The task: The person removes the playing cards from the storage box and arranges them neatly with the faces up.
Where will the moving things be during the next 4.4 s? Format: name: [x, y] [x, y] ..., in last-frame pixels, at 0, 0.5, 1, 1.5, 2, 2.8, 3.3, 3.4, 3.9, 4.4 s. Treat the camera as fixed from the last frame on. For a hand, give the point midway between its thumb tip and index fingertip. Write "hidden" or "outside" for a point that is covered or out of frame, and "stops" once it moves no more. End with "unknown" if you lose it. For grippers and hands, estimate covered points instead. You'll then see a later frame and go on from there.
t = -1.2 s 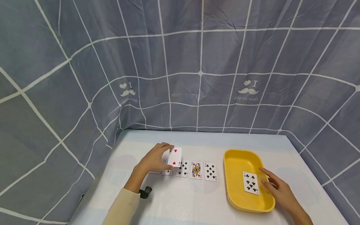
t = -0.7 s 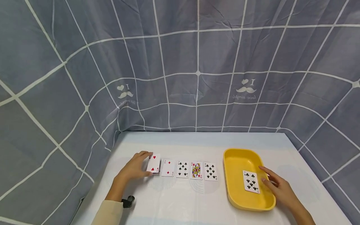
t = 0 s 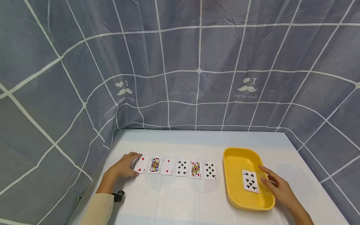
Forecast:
seven of clubs card: [250, 181] [250, 181] [250, 181] [250, 181] [250, 181] [250, 181] [250, 181] [253, 182] [253, 181] [241, 166]
left hand: [138, 164] [139, 164] [138, 162] [166, 156] [205, 153] [252, 170] [253, 184] [252, 184] [253, 182] [242, 167]

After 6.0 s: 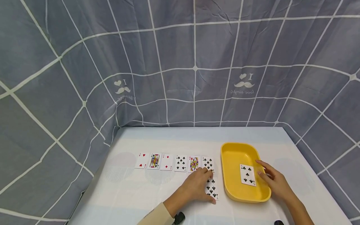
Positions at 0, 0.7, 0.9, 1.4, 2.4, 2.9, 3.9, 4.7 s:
five of clubs card: [247, 175] [247, 175] [247, 175] [247, 175] [251, 178] [247, 174] [192, 175] [194, 185]
left hand: [212, 191] [216, 170] [225, 164] [245, 170] [250, 179] [247, 176] [192, 176] [193, 188]

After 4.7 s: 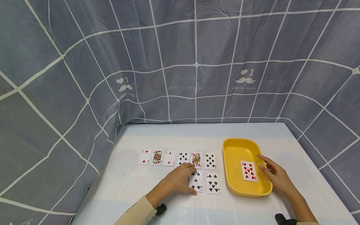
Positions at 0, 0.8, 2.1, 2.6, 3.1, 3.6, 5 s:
five of clubs card: [196, 181] [196, 180] hidden [188, 175] stops
seven of hearts card: [249, 171] [249, 171] [249, 171] [250, 173] [248, 173] [239, 162] [178, 175]
left hand: [195, 183] [196, 184] [246, 162] [251, 174] [249, 177] [243, 164] [182, 177]

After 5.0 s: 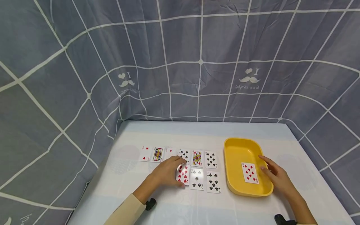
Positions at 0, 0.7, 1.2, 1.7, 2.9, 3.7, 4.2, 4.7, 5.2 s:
eight of diamonds card: [250, 173] [250, 173] [250, 173] [250, 173] [252, 174] [249, 168] [215, 159] [188, 165] [175, 170]
left hand: [184, 175] [183, 178] [200, 167] [230, 158] [249, 177] [247, 168] [212, 160] [186, 166] [172, 170]

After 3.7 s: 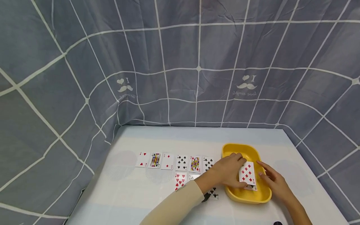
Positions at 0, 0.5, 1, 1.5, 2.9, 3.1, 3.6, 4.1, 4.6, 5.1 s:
eight of diamonds card: [247, 174] [213, 165] [186, 171] [173, 176] [165, 181] stops
left hand: [245, 173] [210, 165] [184, 171] [170, 176] [174, 176] [188, 170] [226, 166] [244, 177] [246, 181] [246, 185]

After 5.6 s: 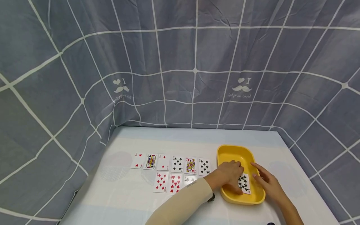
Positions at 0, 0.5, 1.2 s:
ten of clubs card: [244, 183] [243, 183] [214, 170]
left hand: [241, 184] [242, 184] [212, 169]

